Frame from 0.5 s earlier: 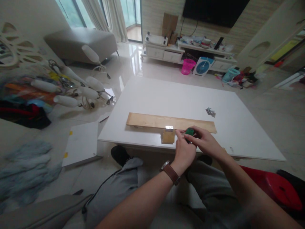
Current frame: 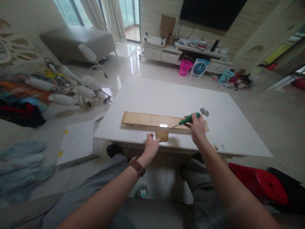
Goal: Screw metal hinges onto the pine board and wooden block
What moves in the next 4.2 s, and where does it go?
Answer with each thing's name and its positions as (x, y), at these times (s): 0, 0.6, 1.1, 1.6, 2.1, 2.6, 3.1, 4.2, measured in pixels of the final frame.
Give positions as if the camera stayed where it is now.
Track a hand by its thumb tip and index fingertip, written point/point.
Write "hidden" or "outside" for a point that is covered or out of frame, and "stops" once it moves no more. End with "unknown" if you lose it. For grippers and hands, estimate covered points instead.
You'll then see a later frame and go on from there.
green-handled screwdriver: (184, 121) (179, 115) (177, 115) (174, 115) stops
left hand: (160, 139)/(155, 135) (161, 141)/(160, 138) (163, 141)/(157, 138) (164, 142)/(163, 138) stops
right hand: (192, 110)/(193, 115) (179, 111)/(185, 109) (176, 112)/(181, 106) (174, 113)/(179, 105) (174, 113)/(180, 105) (174, 113)/(179, 106) (176, 113)/(179, 107) (180, 113)/(182, 105)

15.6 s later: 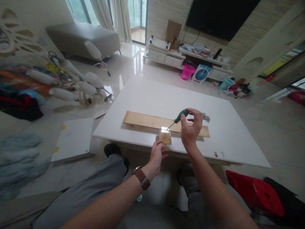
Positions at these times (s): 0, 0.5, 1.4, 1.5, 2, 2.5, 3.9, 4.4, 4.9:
left hand: (164, 146)/(163, 142) (163, 144)/(161, 141) (183, 122)/(181, 117) (182, 121)/(179, 118) (181, 123)/(184, 119) (178, 124)/(181, 121) (171, 122)/(176, 120) stops
right hand: (184, 116)/(186, 110) (183, 116)/(186, 110) (187, 121)/(192, 113) (184, 120)/(190, 113) (183, 118)/(186, 112) (182, 118)/(187, 110) (176, 119)/(180, 112) stops

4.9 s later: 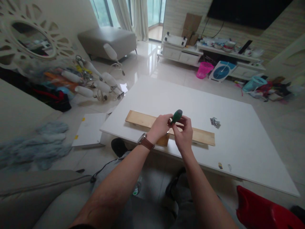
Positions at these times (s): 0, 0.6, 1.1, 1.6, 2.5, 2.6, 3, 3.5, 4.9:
green-handled screwdriver: (175, 118) (176, 119) (176, 119) (177, 118) (177, 118) (177, 118) (178, 118) (184, 119) (209, 120)
left hand: (170, 124)/(175, 122) (169, 123)/(174, 123) (169, 123)/(174, 123) (170, 125)/(175, 122) (171, 124)/(175, 122) (171, 124)/(175, 122) (171, 126)/(175, 122) (165, 130)/(169, 130) (172, 134)/(173, 136)
right hand: (172, 122)/(178, 117) (171, 122)/(178, 117) (172, 122)/(178, 117) (173, 122)/(179, 117) (173, 121)/(180, 117) (174, 121)/(180, 117) (174, 121)/(180, 117) (182, 121)/(188, 116) (204, 121)/(215, 119)

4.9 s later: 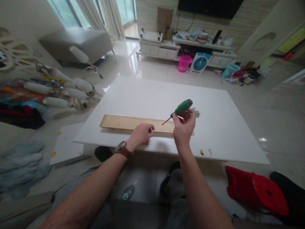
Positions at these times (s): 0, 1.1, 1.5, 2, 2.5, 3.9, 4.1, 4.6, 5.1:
green-handled screwdriver: (178, 111) (187, 111) (185, 111) (175, 113) (167, 114) (148, 118) (146, 119) stops
small metal screw: (153, 130) (168, 137) (166, 140) (166, 140) (166, 140) hidden hidden hidden hidden
left hand: (152, 132)/(154, 133) (167, 142)/(167, 144) (163, 141)/(164, 141) (143, 129)/(145, 130) (138, 136)/(140, 136) (140, 138)/(143, 138) (139, 138)/(142, 138) (140, 139)/(142, 138) (140, 138)/(140, 137)
right hand: (174, 114)/(183, 109) (183, 114)/(192, 110) (180, 114)/(190, 110) (171, 115)/(180, 111) (162, 117)/(172, 112) (144, 123)/(151, 115) (143, 123)/(149, 116) stops

